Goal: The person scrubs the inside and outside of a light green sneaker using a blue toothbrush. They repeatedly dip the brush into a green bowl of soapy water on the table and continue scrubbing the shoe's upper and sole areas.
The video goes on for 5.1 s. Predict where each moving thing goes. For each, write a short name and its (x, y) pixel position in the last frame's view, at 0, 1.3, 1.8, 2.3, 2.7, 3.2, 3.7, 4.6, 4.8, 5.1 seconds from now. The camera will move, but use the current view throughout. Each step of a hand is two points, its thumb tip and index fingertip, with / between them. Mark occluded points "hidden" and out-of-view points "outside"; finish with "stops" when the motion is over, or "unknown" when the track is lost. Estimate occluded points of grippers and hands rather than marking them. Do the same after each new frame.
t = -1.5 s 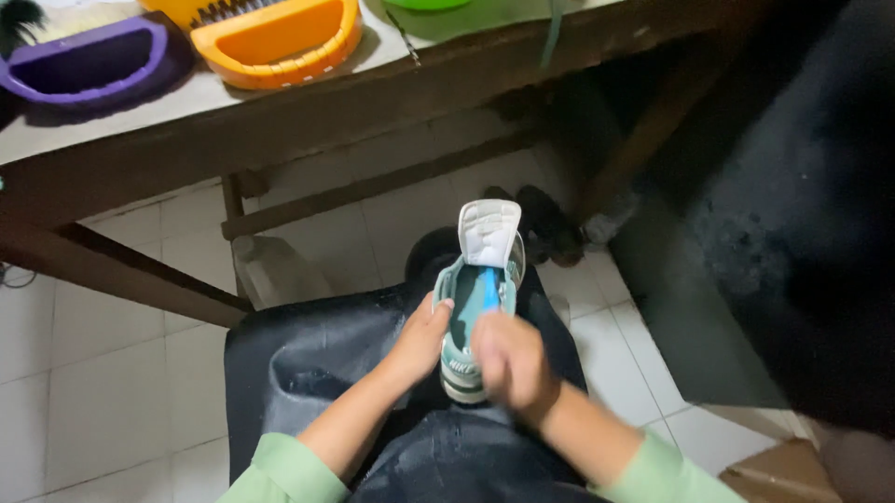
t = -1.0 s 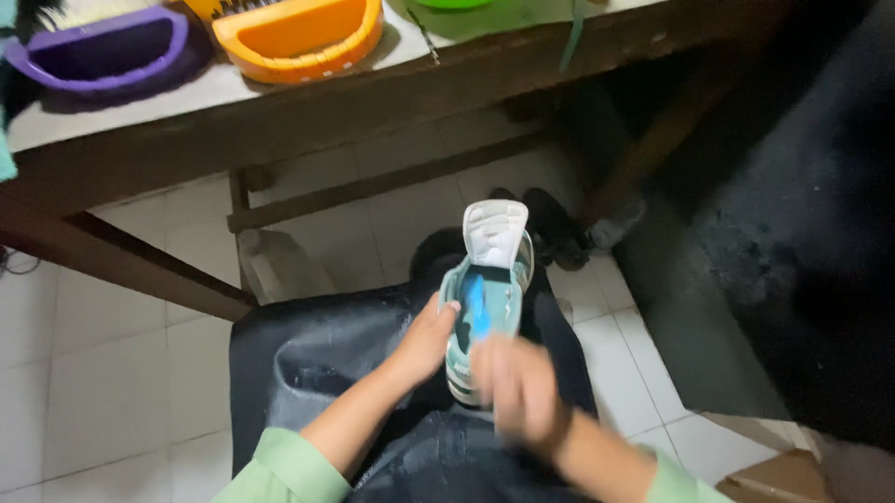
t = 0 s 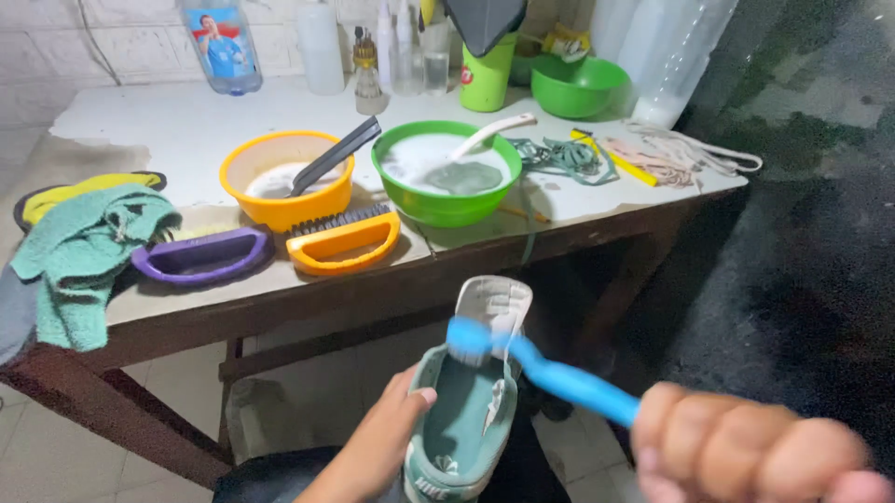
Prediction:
green and white sneaker: (467, 398) (446, 362) (445, 363) (455, 450) (469, 466) (457, 469) (463, 464) (465, 474) stops
blue toothbrush: (615, 402) (494, 158) (546, 172) (509, 413) outside (498, 482) (501, 481) outside outside outside
left hand: (424, 389)/(442, 363) (406, 355)/(425, 342) (408, 353)/(417, 340) (449, 438)/(434, 392) (460, 478)/(448, 423) (458, 474)/(445, 426) (472, 473)/(480, 408) (471, 484)/(483, 413) (470, 484)/(481, 412) (464, 482)/(476, 411)
right hand: (879, 487)/outside (510, 154)/(526, 201) (591, 168)/(597, 196) unknown

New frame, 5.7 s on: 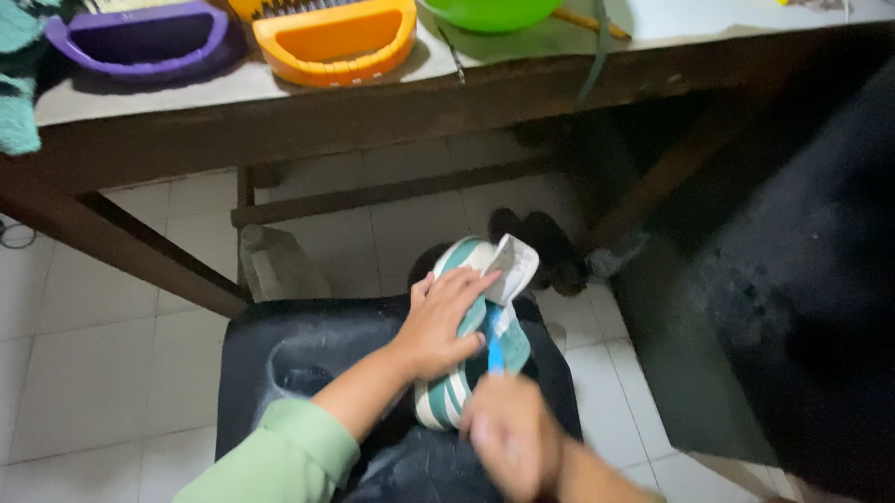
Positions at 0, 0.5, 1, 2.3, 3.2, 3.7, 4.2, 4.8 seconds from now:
blue toothbrush: (498, 367) (496, 388) (504, 402) (563, 356) (577, 336) (682, 296) (524, 403) (507, 382)
right hand: (487, 415)/(477, 431) (506, 437)/(496, 450) (483, 427)/(501, 439) (547, 339)/(552, 371) (611, 301)/(601, 323) (684, 273)/(677, 299) (472, 440)/(507, 431) (489, 424)/(499, 397)

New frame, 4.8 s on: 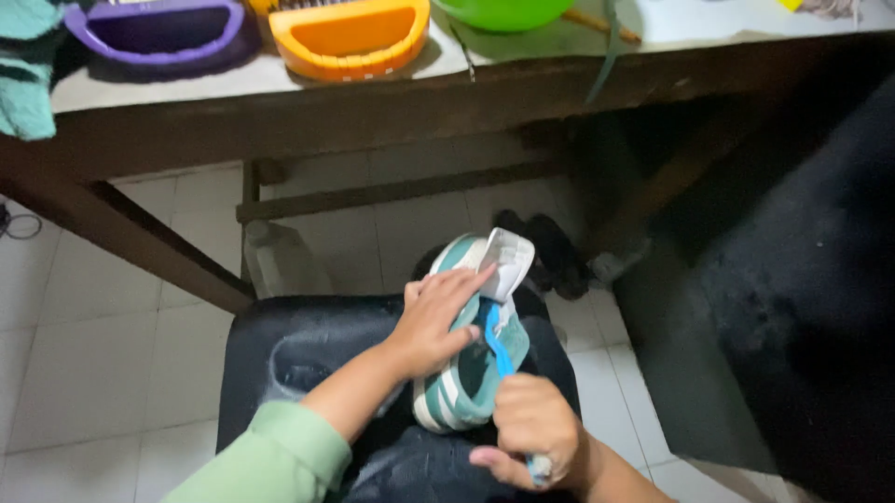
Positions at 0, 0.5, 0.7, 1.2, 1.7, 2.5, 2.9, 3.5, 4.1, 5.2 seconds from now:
blue toothbrush: (509, 380) (512, 382) (510, 346) (500, 355) (504, 364) (512, 341) (522, 344) (530, 328) (558, 309) (640, 253)
left hand: (481, 330)/(493, 270) (479, 320)/(490, 261) (466, 308)/(475, 257) (462, 315)/(477, 260) (460, 316)/(476, 262) (464, 314)/(481, 262) (468, 316)/(483, 262) (469, 316)/(483, 264) (472, 317)/(486, 265) (482, 316)/(491, 261)
right hand: (490, 421)/(500, 394) (478, 393)/(513, 409) (483, 347)/(497, 369) (477, 342)/(494, 371) (488, 344)/(504, 376) (522, 335)/(518, 370) (522, 324)/(529, 368) (543, 311)/(538, 356) (572, 269)/(567, 323) (675, 214)/(636, 252)

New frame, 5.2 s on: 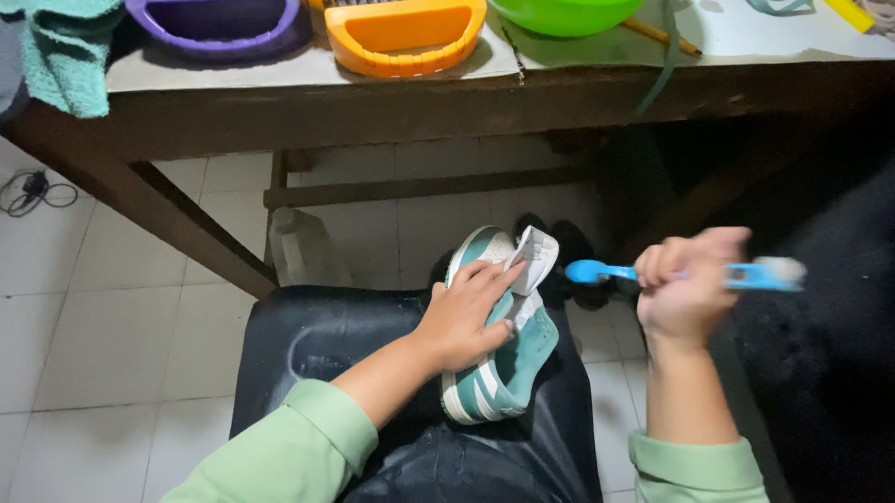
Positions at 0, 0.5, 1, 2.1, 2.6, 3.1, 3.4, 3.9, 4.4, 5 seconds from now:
blue toothbrush: (682, 274) (620, 284) (614, 303) (686, 274) (622, 294) (626, 289) (642, 285) (647, 265) (603, 297) (631, 305)
left hand: (509, 325)/(521, 268) (499, 321)/(515, 262) (510, 324)/(523, 264) (503, 328)/(523, 264) (502, 327)/(522, 264) (508, 329)/(523, 268) (498, 325)/(516, 265) (487, 322)/(508, 261) (502, 327)/(520, 264) (473, 292)/(496, 243)
right hand: (724, 237)/(677, 273) (661, 243)/(623, 288) (700, 245)/(645, 291) (742, 237)/(690, 277) (677, 244)/(644, 285) (690, 232)/(647, 271) (704, 235)/(658, 273) (694, 214)/(652, 262) (684, 231)/(642, 275) (713, 250)/(658, 298)

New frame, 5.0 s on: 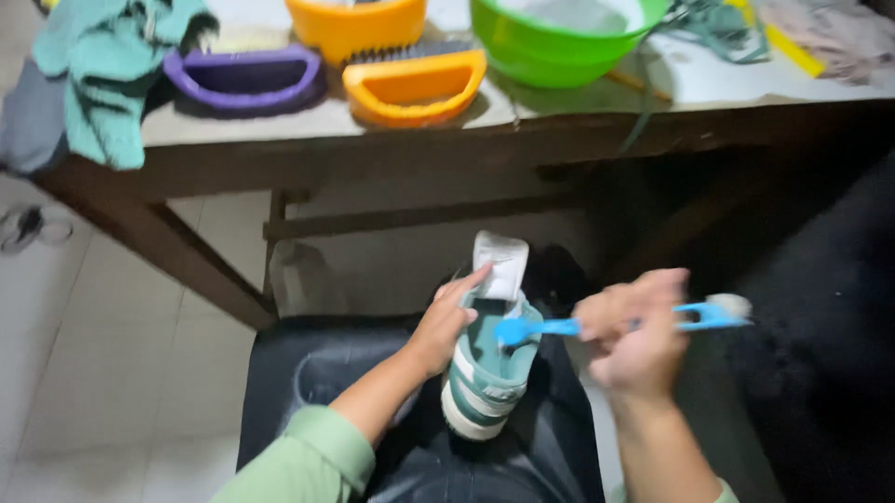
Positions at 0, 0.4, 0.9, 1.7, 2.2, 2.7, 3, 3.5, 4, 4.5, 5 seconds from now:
green and white sneaker: (489, 347) (494, 305) (502, 269) (516, 283) (508, 335) (512, 344) (505, 341) (502, 337) (504, 340) stops
blue toothbrush: (620, 323) (852, 160) outside outside (565, 379) (570, 407) (563, 373) (569, 375) (567, 393) (588, 404) (585, 424)
left hand: (471, 315)/(491, 268) (465, 247)/(500, 211) (467, 236)/(511, 195) (484, 259)/(508, 197) (499, 324)/(516, 266) (512, 331)/(527, 277) (507, 325)/(522, 275) (504, 325)/(519, 274) (505, 328)/(522, 278) (512, 330)/(526, 278) (513, 332)/(527, 278)
right hand: (689, 271)/(643, 315) outside/(838, 197) outside outside (565, 379)/(556, 387) (559, 392)/(565, 422) (570, 361)/(560, 397) (573, 366)/(561, 400) (563, 373)/(556, 416) (577, 372)/(560, 397) (574, 379)/(572, 421)

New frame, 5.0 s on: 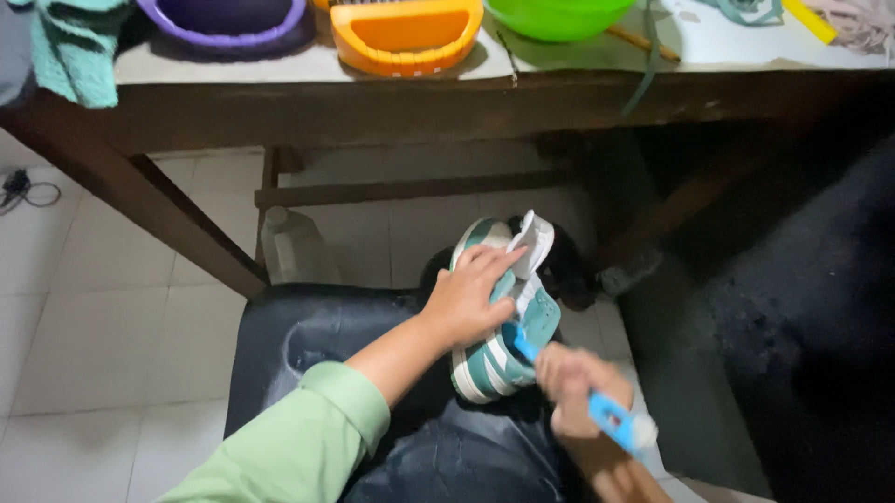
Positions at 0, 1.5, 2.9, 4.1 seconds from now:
blue toothbrush: (573, 388) (690, 254) (600, 264) (622, 262)
right hand: (564, 345)/(561, 386) (743, 225)/(689, 255) (629, 212)/(605, 257) (703, 207)/(656, 245)

